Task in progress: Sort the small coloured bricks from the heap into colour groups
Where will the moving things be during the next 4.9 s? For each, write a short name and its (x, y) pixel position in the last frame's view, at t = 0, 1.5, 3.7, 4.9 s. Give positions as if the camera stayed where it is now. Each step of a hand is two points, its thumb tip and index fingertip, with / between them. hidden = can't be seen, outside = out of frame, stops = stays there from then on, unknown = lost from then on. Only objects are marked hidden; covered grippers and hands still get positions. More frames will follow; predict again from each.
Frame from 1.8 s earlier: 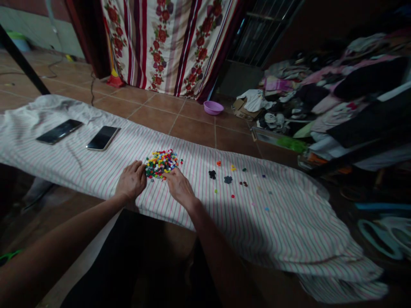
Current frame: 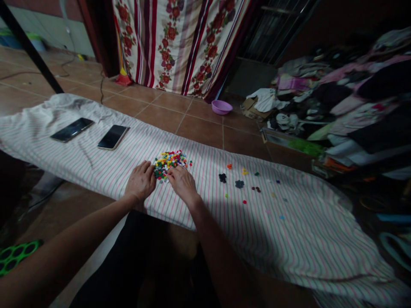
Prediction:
small red brick: hidden (181, 174) (242, 202) (245, 202)
right hand: (168, 175)/(168, 175) (182, 176)/(176, 174) (246, 208)/(238, 202) (195, 185)/(189, 183)

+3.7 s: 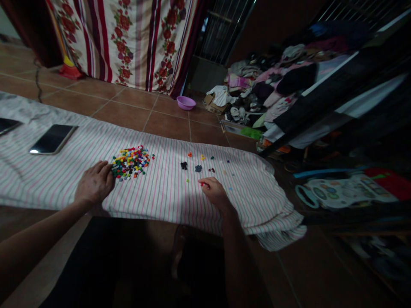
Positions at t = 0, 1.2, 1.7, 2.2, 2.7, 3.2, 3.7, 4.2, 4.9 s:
small red brick: hidden hidden hidden hidden hidden (124, 164) (152, 168) (206, 175) (207, 185)
right hand: (205, 187)/(198, 183) (157, 175)/(152, 175) (127, 173)/(123, 172) (127, 169)/(125, 168) (127, 167)/(126, 168) (127, 166)/(123, 166) (158, 172)/(151, 169) (208, 178)/(204, 174) (209, 188)/(202, 184)

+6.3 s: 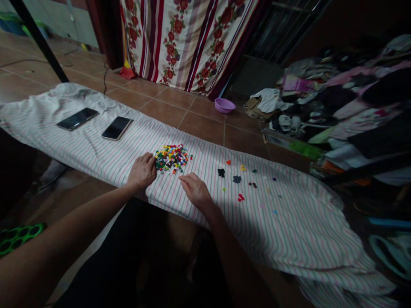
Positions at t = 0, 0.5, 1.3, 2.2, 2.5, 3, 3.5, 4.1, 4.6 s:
small red brick: hidden hidden (163, 169) (237, 206) (250, 207) (245, 204) (245, 203) (250, 202) (245, 201)
right hand: (183, 182)/(177, 179) (165, 171)/(163, 170) (159, 171)/(160, 170) (236, 209)/(234, 204) (251, 211)/(247, 206) (243, 207)/(245, 201) (245, 205)/(245, 199) (252, 206)/(250, 200) (248, 198)/(247, 195)

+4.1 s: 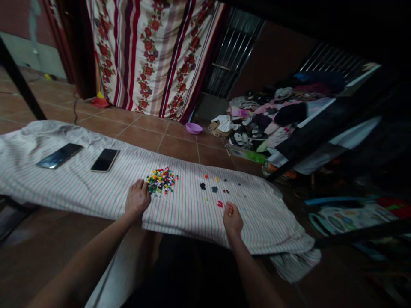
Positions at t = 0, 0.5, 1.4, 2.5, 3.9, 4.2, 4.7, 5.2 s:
small orange brick: hidden hidden (174, 183) (179, 182) (206, 175) stops
right hand: (228, 208)/(226, 204) (224, 202)/(224, 200) (175, 185)/(173, 183) (179, 185)/(178, 184) (209, 178)/(206, 173) (209, 177)/(206, 172) (184, 172)/(179, 171) (166, 173)/(161, 170)

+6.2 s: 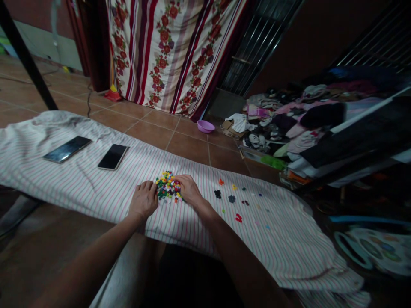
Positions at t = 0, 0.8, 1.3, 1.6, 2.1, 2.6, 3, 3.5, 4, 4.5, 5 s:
small dark red brick: hidden hidden hidden hidden hidden (164, 171) (168, 171) (177, 170) (224, 184) (249, 205) (245, 203)
right hand: (181, 184)/(171, 180) (172, 192)/(161, 182) (169, 181)/(161, 178) (169, 171)/(166, 171) (167, 172)/(165, 173) (167, 174)/(164, 171) (168, 173)/(165, 172) (176, 173)/(173, 170) (225, 187)/(222, 184) (250, 209)/(247, 204) (249, 207)/(245, 202)

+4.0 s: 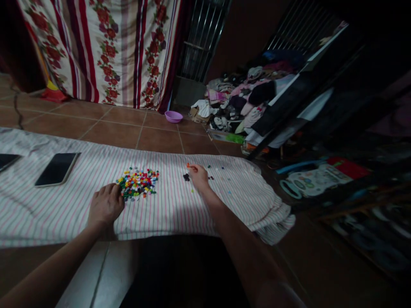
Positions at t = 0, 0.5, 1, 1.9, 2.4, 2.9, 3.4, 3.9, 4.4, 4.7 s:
small dark red brick: (189, 167) (213, 179) (210, 178) stops
small orange brick: hidden hidden hidden hidden hidden hidden hidden (136, 175) (147, 171) (170, 167)
right hand: (191, 169)/(188, 168) (215, 182)/(213, 179) (214, 181)/(211, 177) (144, 179)/(138, 180) (137, 180)/(135, 178) (137, 180)/(134, 178) (135, 180)/(133, 179) (138, 179)/(135, 177) (147, 173)/(144, 171) (170, 170)/(167, 167)

